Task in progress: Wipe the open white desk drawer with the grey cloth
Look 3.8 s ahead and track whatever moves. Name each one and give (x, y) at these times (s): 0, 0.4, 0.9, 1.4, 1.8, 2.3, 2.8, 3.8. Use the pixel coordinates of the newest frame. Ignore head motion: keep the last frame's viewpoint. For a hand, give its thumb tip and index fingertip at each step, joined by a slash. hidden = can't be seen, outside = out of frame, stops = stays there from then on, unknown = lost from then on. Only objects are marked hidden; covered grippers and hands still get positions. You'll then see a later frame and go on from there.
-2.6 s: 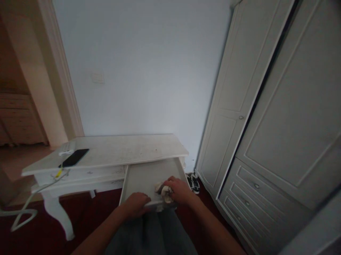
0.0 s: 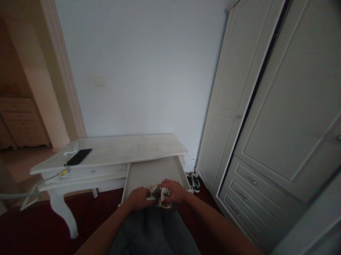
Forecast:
grey and cream cloth: (160, 195) (160, 195) (160, 195) (159, 196) (149, 199) (158, 195) (117, 196) (139, 196)
left hand: (156, 201)/(149, 199) (156, 201)/(150, 199) (157, 201)/(149, 200) (156, 201)/(150, 199) (150, 202)/(151, 200) (154, 201)/(156, 179) (144, 208)/(151, 183) (139, 206)/(139, 193)
right hand: (161, 206)/(156, 189) (161, 205)/(156, 189) (162, 205)/(157, 188) (163, 206)/(157, 189) (150, 210)/(144, 188) (160, 207)/(159, 186) (131, 205)/(127, 189) (165, 206)/(162, 190)

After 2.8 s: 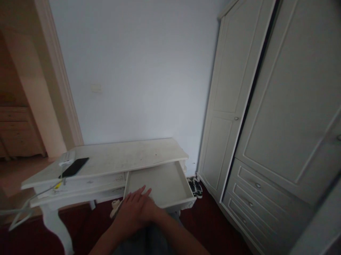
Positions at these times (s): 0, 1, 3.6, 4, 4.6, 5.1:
grey and cream cloth: (116, 208) (139, 206) (129, 195) (130, 188) (142, 197) (158, 190)
left hand: (145, 220)/(151, 191) (139, 218)/(139, 203) (127, 195)/(126, 187) (128, 189)/(129, 181) (137, 199)/(145, 194) (156, 195)/(159, 189)
right hand: (131, 217)/(126, 199) (167, 216)/(163, 198) (167, 215)/(164, 200) stops

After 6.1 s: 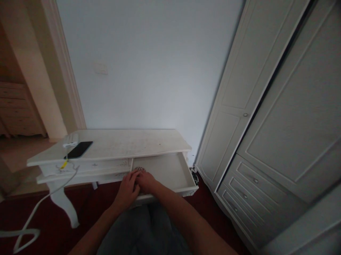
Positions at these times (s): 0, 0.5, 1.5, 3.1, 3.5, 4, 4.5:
grey and cream cloth: (139, 172) (170, 165) (162, 173) (154, 178) (169, 171) (165, 181) (156, 177)
right hand: (134, 187)/(132, 178) (170, 167)/(170, 160) (165, 179)/(163, 170) (139, 189)/(137, 179) (169, 171)/(167, 164) (171, 188)/(166, 179) (140, 189)/(138, 181)

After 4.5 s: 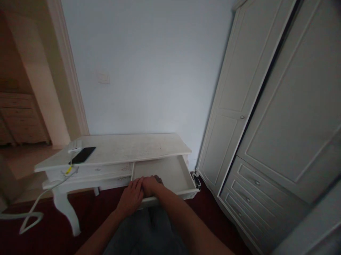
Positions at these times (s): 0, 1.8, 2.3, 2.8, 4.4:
grey and cream cloth: (156, 181) (154, 182) (167, 179) (157, 188) (164, 184)
right hand: (141, 193)/(139, 185) (142, 182)/(141, 178) (170, 177)/(169, 170) (158, 195)/(153, 188) (170, 187)/(167, 176)

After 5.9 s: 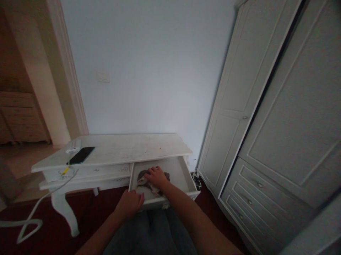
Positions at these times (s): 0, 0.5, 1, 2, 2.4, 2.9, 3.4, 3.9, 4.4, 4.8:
grey and cream cloth: (149, 180) (163, 184) (151, 176) (143, 186) (164, 178) (167, 181) (145, 184) (170, 176) (169, 182) (148, 187)
right hand: (148, 178)/(146, 177) (167, 195)/(162, 181) (152, 175)/(150, 174) (143, 196)/(139, 189) (164, 175)/(164, 170) (169, 187)/(167, 178) (145, 195)/(144, 184) (170, 175)/(170, 170) (171, 185)/(169, 177) (149, 194)/(146, 186)

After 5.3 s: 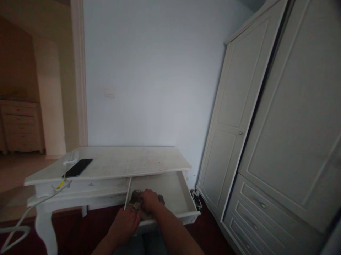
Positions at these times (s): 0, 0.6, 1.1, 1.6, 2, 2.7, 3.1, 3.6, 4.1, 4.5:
grey and cream cloth: (140, 201) (172, 197) (170, 197) (169, 197) (169, 197) (139, 201) (163, 195) (155, 206) (144, 198) (154, 206)
left hand: (139, 212)/(139, 216) (139, 213)/(136, 221) (137, 216)/(137, 220) (136, 215)/(136, 220) (138, 214)/(136, 221) (139, 212)/(137, 217) (139, 214)/(136, 221) (138, 215)/(136, 221) (141, 211)/(144, 204) (153, 215)/(159, 195)
right hand: (141, 206)/(139, 201) (174, 196)/(173, 190) unknown

